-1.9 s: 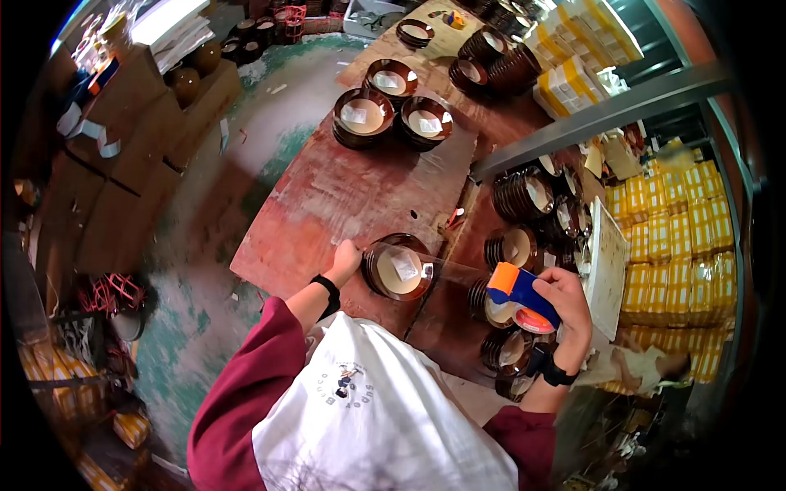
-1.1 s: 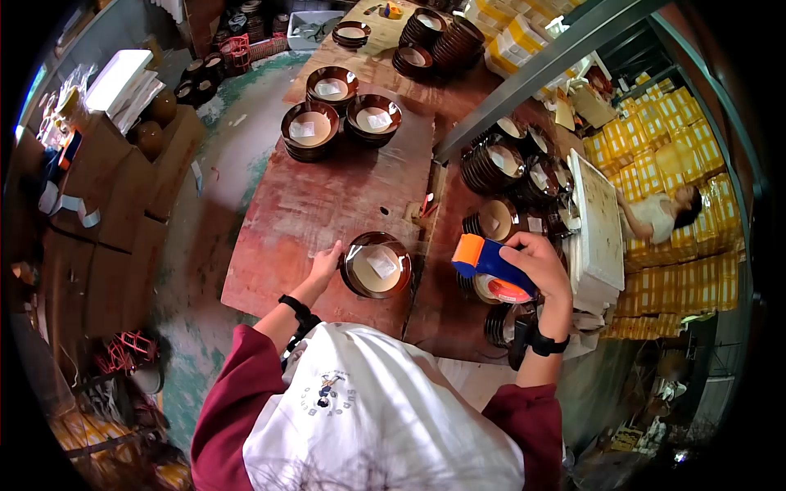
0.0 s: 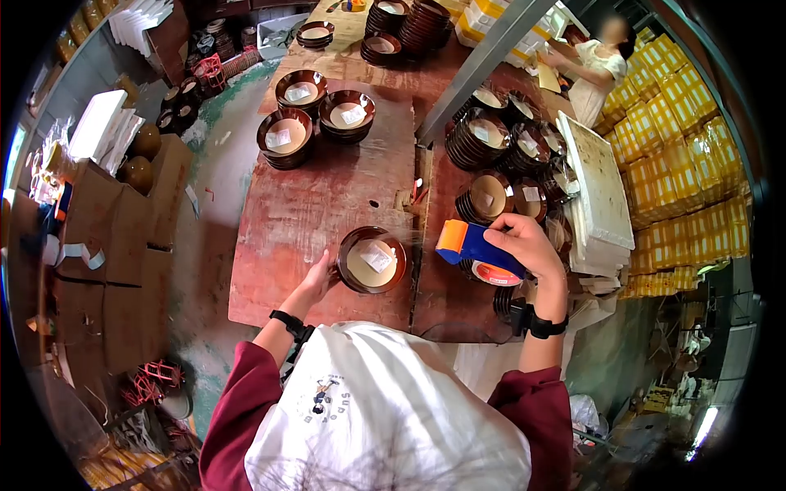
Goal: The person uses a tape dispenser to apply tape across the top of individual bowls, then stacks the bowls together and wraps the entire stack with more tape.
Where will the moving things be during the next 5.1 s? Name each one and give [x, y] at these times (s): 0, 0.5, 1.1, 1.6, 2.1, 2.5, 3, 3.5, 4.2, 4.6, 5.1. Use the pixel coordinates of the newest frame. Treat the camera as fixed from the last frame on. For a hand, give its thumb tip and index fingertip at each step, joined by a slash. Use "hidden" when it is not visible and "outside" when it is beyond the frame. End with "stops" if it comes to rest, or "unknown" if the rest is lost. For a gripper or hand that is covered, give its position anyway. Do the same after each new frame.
blue and orange tape dispenser: [479, 252] [484, 264] [488, 280] [483, 274] [463, 288] [473, 296] [487, 322] [428, 301] [431, 304] [428, 301] [436, 305]
left hand: [328, 249]/[346, 257] [345, 235]/[338, 225] [385, 232]/[379, 212] [396, 292]/[402, 246] [397, 281]/[418, 257] [394, 285]/[418, 263] [388, 284]/[418, 269] [394, 290]/[418, 271] [388, 294]/[407, 268] [407, 302]/[423, 288] [410, 304]/[426, 285]
right hand: [488, 234]/[491, 238] [497, 250]/[499, 250] [496, 274]/[500, 267] [490, 267]/[496, 261] [469, 284]/[480, 278] [485, 292]/[495, 293] [498, 318]/[508, 322] [436, 297]/[447, 304] [440, 301]/[450, 309] [436, 298]/[448, 305] [443, 303]/[456, 308]

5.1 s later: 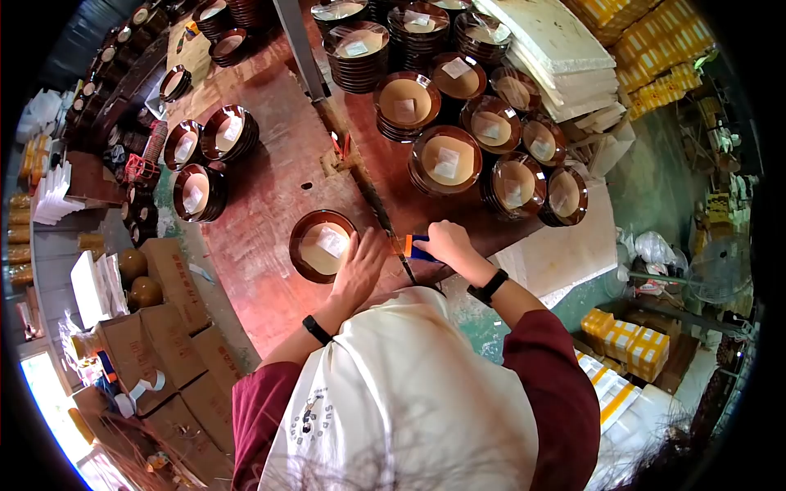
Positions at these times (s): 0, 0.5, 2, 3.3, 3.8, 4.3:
blue and orange tape dispenser: [418, 247] [455, 241] [463, 226] stops
left hand: [379, 269]/[383, 242] [371, 253]/[379, 229] [366, 251]/[376, 222] [361, 269]/[364, 245] [377, 281]/[378, 245] [347, 250]/[376, 242]
right hand: [418, 245]/[437, 241] [420, 238]/[421, 240] [413, 232]/[411, 235] [395, 237]/[401, 236] [395, 232]/[393, 234] [373, 239]/[378, 242]

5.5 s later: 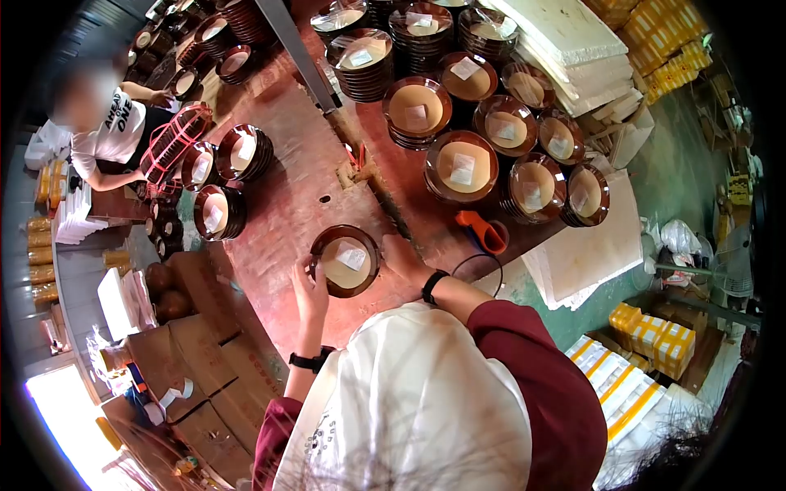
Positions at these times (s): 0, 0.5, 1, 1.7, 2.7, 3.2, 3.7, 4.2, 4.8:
blue and orange tape dispenser: [483, 231] [483, 231] [483, 231] [483, 231] [464, 235] [367, 269] [307, 308] [290, 301] [338, 275]
stack of brown glazed bowls: [345, 260] [346, 259] [344, 260] [345, 258] [347, 258] [332, 271] stops
left hand: [317, 266]/[307, 257] [318, 257]/[307, 252] [317, 259]/[305, 252] [318, 260]/[305, 254] [315, 249]/[320, 244] [321, 299]/[331, 300] [262, 317]/[277, 311] [230, 287]/[236, 291] [302, 281]/[305, 280]
right hand: [382, 247]/[388, 248] [377, 231]/[369, 250] [351, 230]/[343, 261] [378, 241]/[378, 268] [463, 254]/[477, 244] [379, 289]/[371, 273] [316, 326]/[300, 305] [272, 317]/[294, 319] [311, 289]/[329, 288]

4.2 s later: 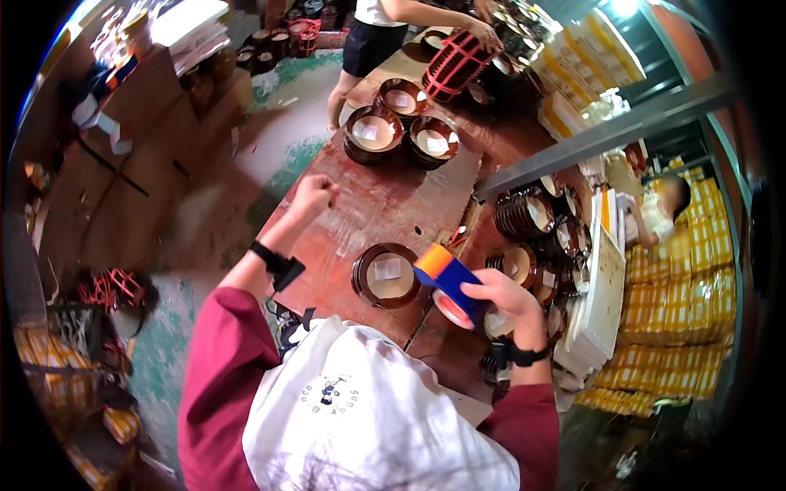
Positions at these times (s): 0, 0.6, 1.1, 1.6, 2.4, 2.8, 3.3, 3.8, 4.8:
blue and orange tape dispenser: [450, 285] [476, 305] [471, 319] [469, 328] [447, 325] [443, 318] [431, 296] [425, 316] [429, 311]
stack of brown glazed bowls: [387, 275] [387, 275] [387, 276] [385, 275] [395, 276] [410, 261] [422, 244] [427, 252] [431, 247]
left hand: [338, 186]/[336, 194] [349, 247]/[347, 248] [365, 251]/[353, 251] [359, 256]/[347, 242] [393, 311]/[410, 278] [408, 291]/[426, 263] [446, 236]/[427, 224] [441, 275]/[451, 253] [451, 252]/[443, 236]
right hand: [464, 287]/[457, 301] [488, 301]/[478, 308] [488, 317]/[475, 322] [485, 327]/[471, 330] [454, 333]/[449, 334] [457, 319]/[444, 319] [446, 300]/[438, 298] [439, 320]/[434, 319] [441, 315]/[432, 311]

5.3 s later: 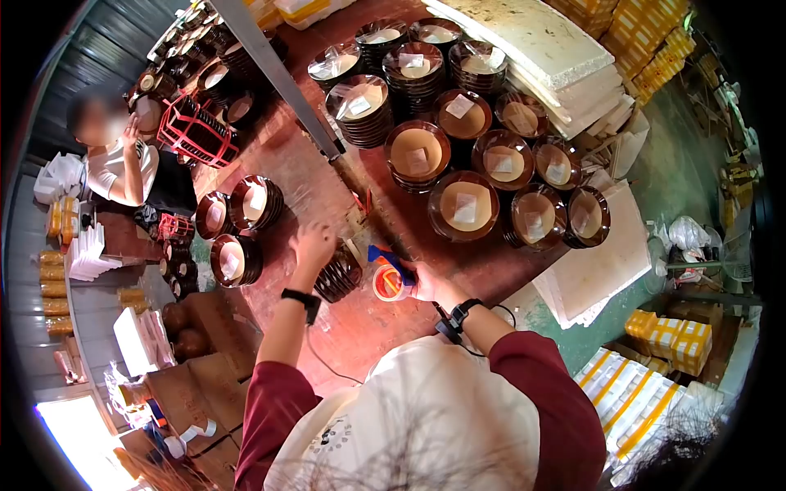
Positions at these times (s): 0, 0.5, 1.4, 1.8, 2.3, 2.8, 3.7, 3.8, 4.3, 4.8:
blue and orange tape dispenser: [392, 273] [394, 281] [395, 294] [391, 302] [368, 325] [427, 316] [459, 293] [459, 294] stops
stack of brown glazed bowls: [335, 270] [336, 267] [344, 274] [346, 275] [342, 275] [337, 272] [316, 274] [304, 277] [287, 282] [292, 284]
left hand: [343, 240]/[335, 224] [350, 259]/[335, 235] [347, 256]/[333, 237] [351, 253]/[331, 237] [352, 254]/[331, 237] [365, 265]/[340, 238] [299, 279]/[284, 256] [291, 289]/[278, 271] [288, 302]/[293, 301] [288, 302]/[295, 291]
right hand: [401, 259]/[391, 267] [406, 266]/[398, 275] [407, 282]/[399, 289] [393, 288]/[391, 296] [375, 303]/[365, 308] [430, 297]/[428, 308] [462, 306]/[472, 302] [463, 305]/[473, 299] [458, 310]/[467, 303] [466, 309]/[475, 300]

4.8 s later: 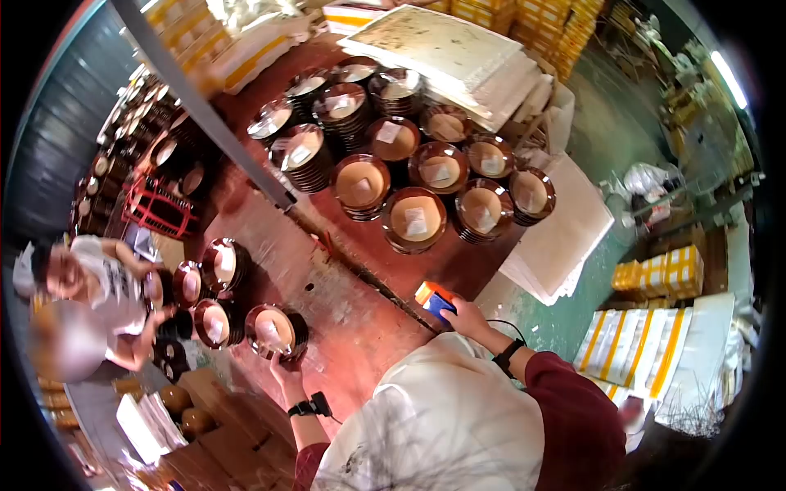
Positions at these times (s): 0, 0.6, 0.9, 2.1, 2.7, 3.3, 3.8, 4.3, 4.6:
blue and orange tape dispenser: [436, 302] [477, 310] [498, 321] [406, 307] [334, 338] [332, 328] [316, 335] stops
stack of brown glazed bowls: [276, 331] [370, 301] [449, 288] [452, 267] stops
stack of brown glazed bowls: [160, 290] [160, 290] [160, 290] [160, 290] [160, 290] [160, 290] [244, 369] [255, 369] [286, 370]
left hand: [277, 351]/[282, 339] [362, 329]/[364, 313] [430, 307]/[430, 287] [318, 344]/[327, 341] [282, 401]/[284, 397] [231, 402]/[236, 388] [223, 385]/[227, 376] [239, 383]/[244, 373] [273, 389]/[278, 378]
right hand: [443, 310]/[449, 300] [480, 316]/[486, 311] [500, 326]/[502, 332] [405, 322]/[401, 307] [343, 348]/[343, 339] [345, 340]/[345, 331] [298, 358]/[296, 343] [245, 342]/[251, 342] [276, 339]/[285, 339]

